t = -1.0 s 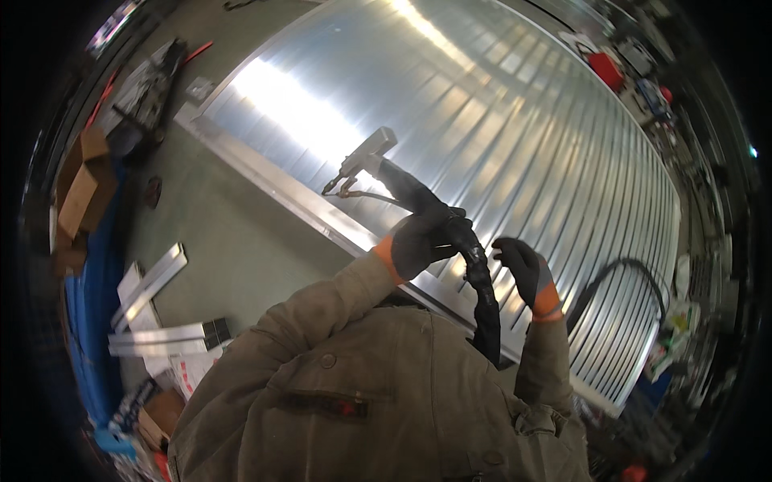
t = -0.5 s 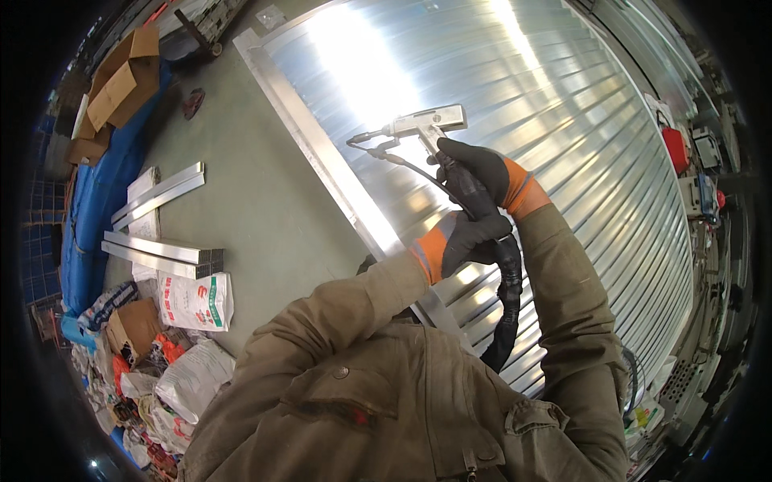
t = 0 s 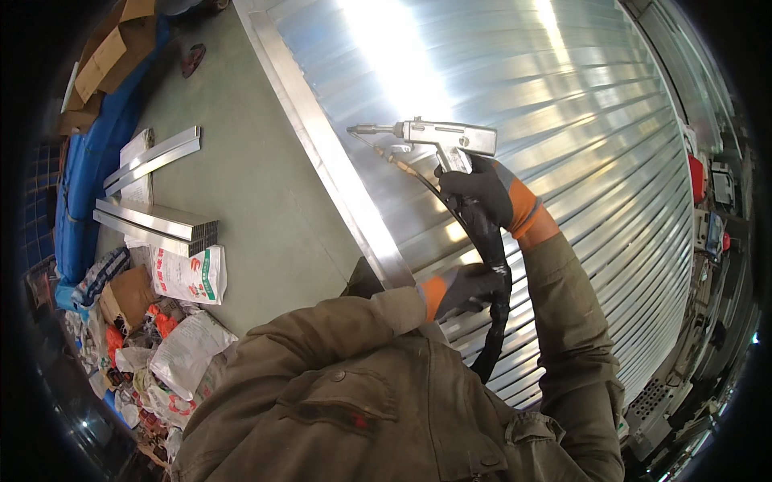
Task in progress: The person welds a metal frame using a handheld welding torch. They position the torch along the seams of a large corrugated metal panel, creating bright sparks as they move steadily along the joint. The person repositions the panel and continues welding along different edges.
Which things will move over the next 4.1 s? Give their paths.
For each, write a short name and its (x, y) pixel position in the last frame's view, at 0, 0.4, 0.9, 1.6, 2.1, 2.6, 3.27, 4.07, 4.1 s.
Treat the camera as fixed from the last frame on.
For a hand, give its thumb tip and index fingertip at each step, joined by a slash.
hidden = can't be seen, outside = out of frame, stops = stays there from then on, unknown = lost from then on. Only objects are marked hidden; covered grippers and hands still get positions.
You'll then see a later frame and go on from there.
silver handheld welding torch with black cable: (448, 142) (430, 145) (437, 162) (418, 153) (416, 153) (416, 149) (419, 152) (415, 144) (414, 143)
left hand: (503, 276)/(503, 279) (490, 268)/(496, 267) (497, 275)/(501, 272) (478, 245)/(475, 239) (475, 243)/(474, 237) (475, 237)/(476, 238) (477, 249)/(486, 239) (492, 247)/(499, 231) (494, 246)/(500, 230)
right hand: (446, 180)/(440, 178) (422, 164)/(420, 166) (423, 171)/(421, 173) (402, 168)/(403, 165) (398, 168)/(402, 165) (399, 165)/(396, 160) (401, 168)/(404, 162) (398, 162)/(396, 154) (397, 162)/(395, 153)

